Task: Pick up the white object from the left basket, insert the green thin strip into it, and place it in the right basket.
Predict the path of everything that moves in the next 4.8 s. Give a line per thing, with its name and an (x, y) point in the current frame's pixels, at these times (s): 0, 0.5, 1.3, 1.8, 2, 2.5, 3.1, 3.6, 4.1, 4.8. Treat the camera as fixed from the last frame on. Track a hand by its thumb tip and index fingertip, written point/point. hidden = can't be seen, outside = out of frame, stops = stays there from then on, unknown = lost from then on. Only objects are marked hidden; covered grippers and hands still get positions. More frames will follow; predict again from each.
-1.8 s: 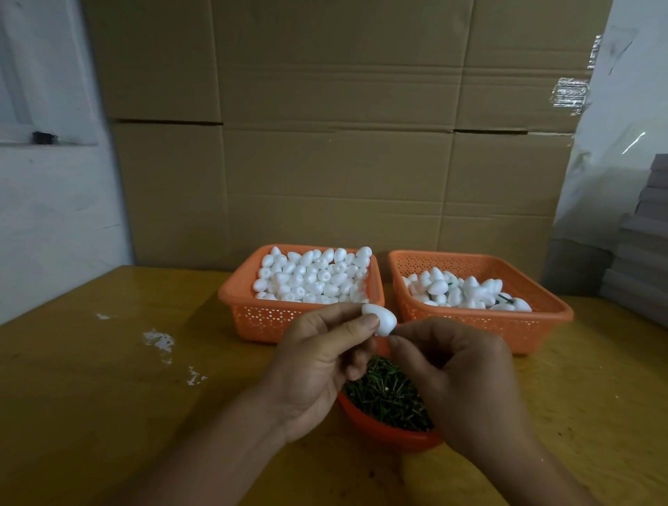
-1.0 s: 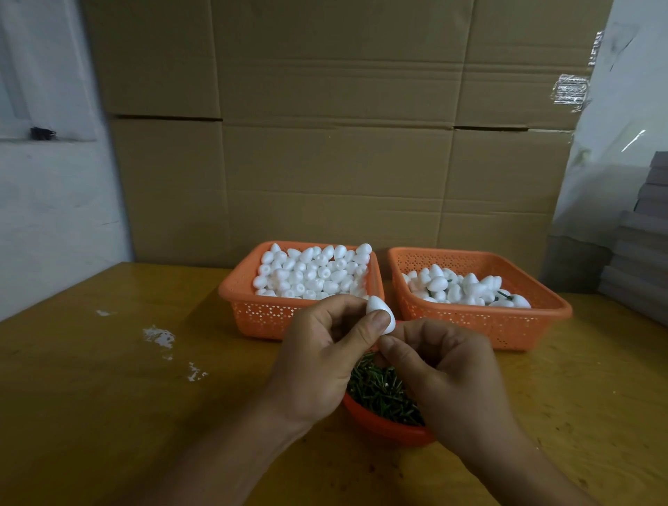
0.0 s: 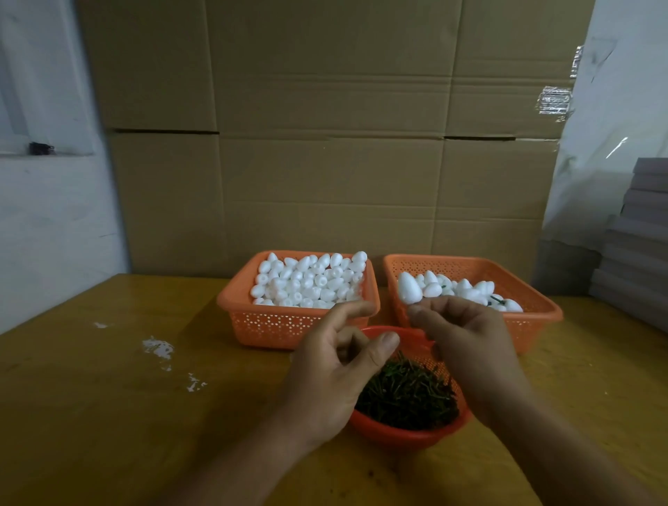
white foam bud: (409, 288) (448, 272) (467, 280) (482, 286) stops
white foam bud: hidden hidden hidden hidden hidden hidden hidden hidden (348, 274) (377, 346)
left hand: (396, 339)/(386, 306) (403, 357)/(393, 339) (390, 353)/(357, 385) (333, 271)/(332, 284) (326, 271)/(328, 279) (326, 308)/(323, 294) (322, 307)/(333, 288) (322, 298)/(318, 286) (349, 281)/(347, 271) (376, 342)/(399, 328)
right hand: (410, 308)/(408, 320) (453, 278)/(458, 298) (462, 287)/(447, 284) (412, 343)/(401, 341) (413, 343)/(403, 342) (407, 348)/(398, 345) (408, 348)/(400, 347) (410, 349)/(401, 345) (404, 351)/(396, 346) (387, 372)/(397, 380)

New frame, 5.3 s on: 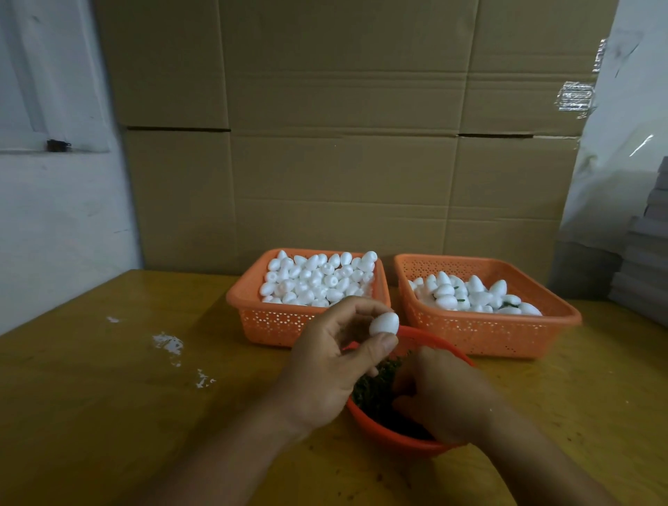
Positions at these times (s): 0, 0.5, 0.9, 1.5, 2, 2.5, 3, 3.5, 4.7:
white foam bud: (384, 324) (372, 325) (368, 324) (372, 333) (378, 337) (376, 330) (377, 324) stops
left hand: (395, 341)/(397, 319) (367, 319)/(378, 317) (364, 307)/(379, 326) (372, 317)/(377, 331) (382, 327)/(379, 332) (376, 319)/(383, 326) (378, 325)/(390, 330) (384, 321)/(386, 343) (388, 324)/(393, 343)
right hand: (392, 393)/(389, 391) (395, 357)/(398, 350) (394, 344)/(383, 339) (394, 347)/(380, 337) (389, 352)/(386, 354) (384, 351)/(383, 352) (391, 345)/(384, 351) (385, 343)/(374, 344) (383, 349)/(376, 355)

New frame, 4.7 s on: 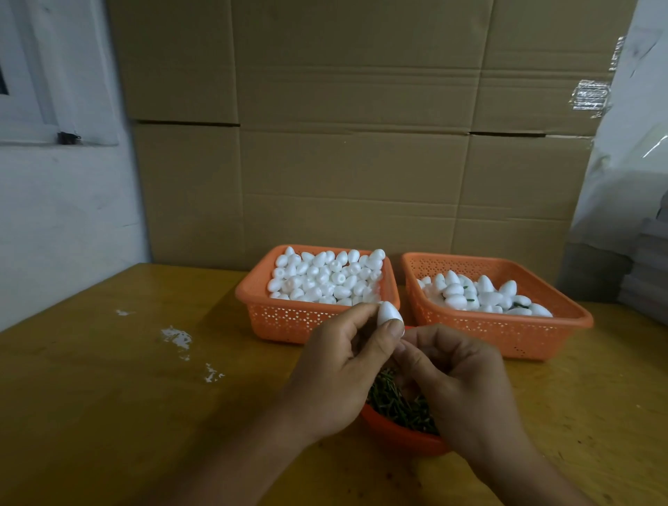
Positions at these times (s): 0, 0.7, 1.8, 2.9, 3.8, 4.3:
white foam bud: (389, 317) (474, 273) (484, 282) stops
left hand: (402, 322)/(406, 342) (425, 364)/(413, 367) (423, 366)/(411, 373) (352, 295)/(354, 281) (346, 309)/(356, 281) (343, 301)/(355, 278)
right hand: (397, 348)/(389, 353) (473, 271)/(482, 299) (447, 325)/(429, 312) (414, 356)/(404, 345) (411, 359)/(404, 350) (413, 358)/(406, 355)

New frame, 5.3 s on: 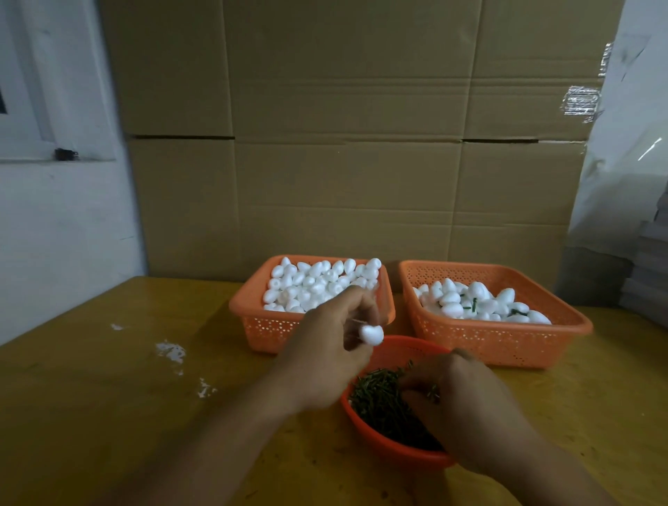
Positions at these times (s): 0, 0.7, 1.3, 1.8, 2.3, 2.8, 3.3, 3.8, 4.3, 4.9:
white foam bud: (372, 335) (386, 334) (376, 342) (373, 345) (359, 335) (362, 341) (364, 342) (373, 333) (381, 323) (378, 324)
left hand: (379, 336)/(377, 328) (395, 344)/(402, 328) (375, 324)/(385, 334) (372, 322)/(384, 333) (354, 305)/(372, 335) (358, 308)/(374, 345) (358, 305)/(383, 342) (377, 335)/(397, 337) (387, 333)/(396, 334) (393, 332)/(392, 342)
right hand: (403, 388)/(394, 383) (393, 412)/(402, 406) (400, 389)/(408, 391) (405, 361)/(394, 344) (400, 345)/(395, 348) (397, 351)/(388, 343) (389, 354)/(385, 348) (392, 344)/(389, 344) (388, 352)/(385, 350) (385, 354)/(376, 355)

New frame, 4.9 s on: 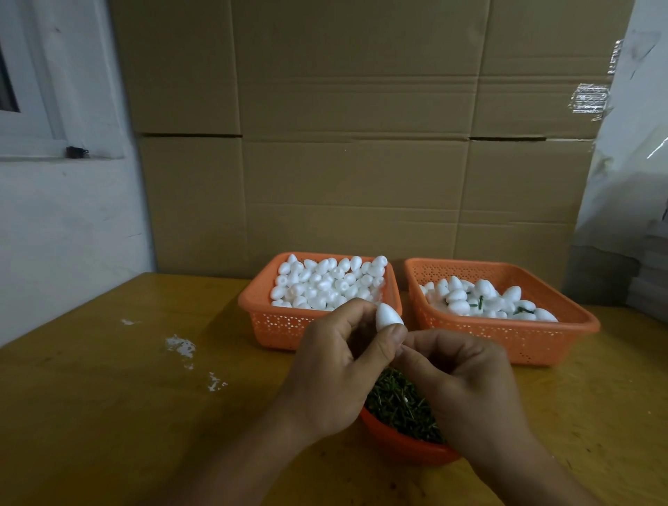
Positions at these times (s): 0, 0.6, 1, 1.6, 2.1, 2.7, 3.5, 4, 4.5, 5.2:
white foam bud: (388, 319) (381, 322) (387, 320) (400, 313) (440, 269) hidden hidden (472, 293) stops
left hand: (404, 327)/(401, 337) (401, 327)/(382, 345) (408, 329)/(399, 340) (411, 326)/(417, 329) (417, 354)/(412, 344) (423, 363)/(413, 363) (420, 364)/(403, 377) (355, 282)/(357, 292) (358, 306)/(339, 295) (350, 313)/(364, 273)
right hand: (395, 349)/(386, 350) (387, 352)/(376, 358) (393, 348)/(378, 354) (406, 338)/(388, 338) (440, 286)/(439, 293) (476, 284)/(477, 297) (478, 288)/(466, 288) (415, 354)/(400, 338) (416, 357)/(402, 350) (410, 363)/(397, 354)

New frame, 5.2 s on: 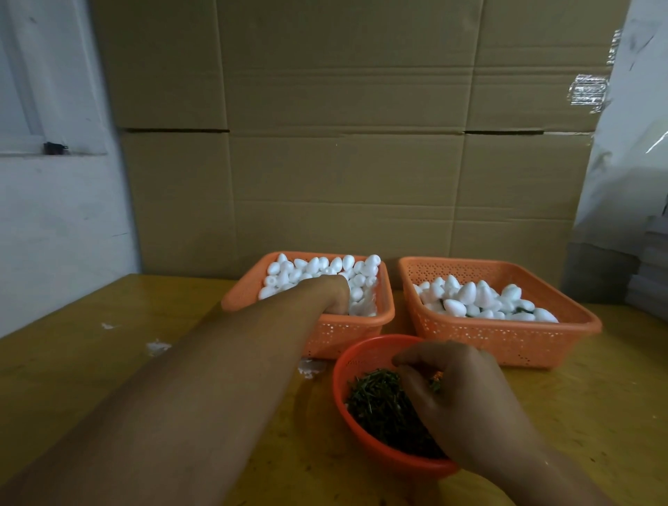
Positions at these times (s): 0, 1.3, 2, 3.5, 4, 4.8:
white foam bud: hidden (373, 311) (394, 349) (369, 335) (359, 330) (368, 341)
left hand: (342, 315)/(357, 273) (378, 305)/(388, 286) (398, 363)/(414, 339) (369, 305)/(388, 330) (358, 306)/(382, 332) (370, 313)/(380, 347)
right hand: (402, 369)/(388, 360) (404, 379)/(387, 368) (378, 414)/(386, 391) (398, 367)/(395, 369) (387, 354)/(373, 329) (387, 362)/(374, 341)

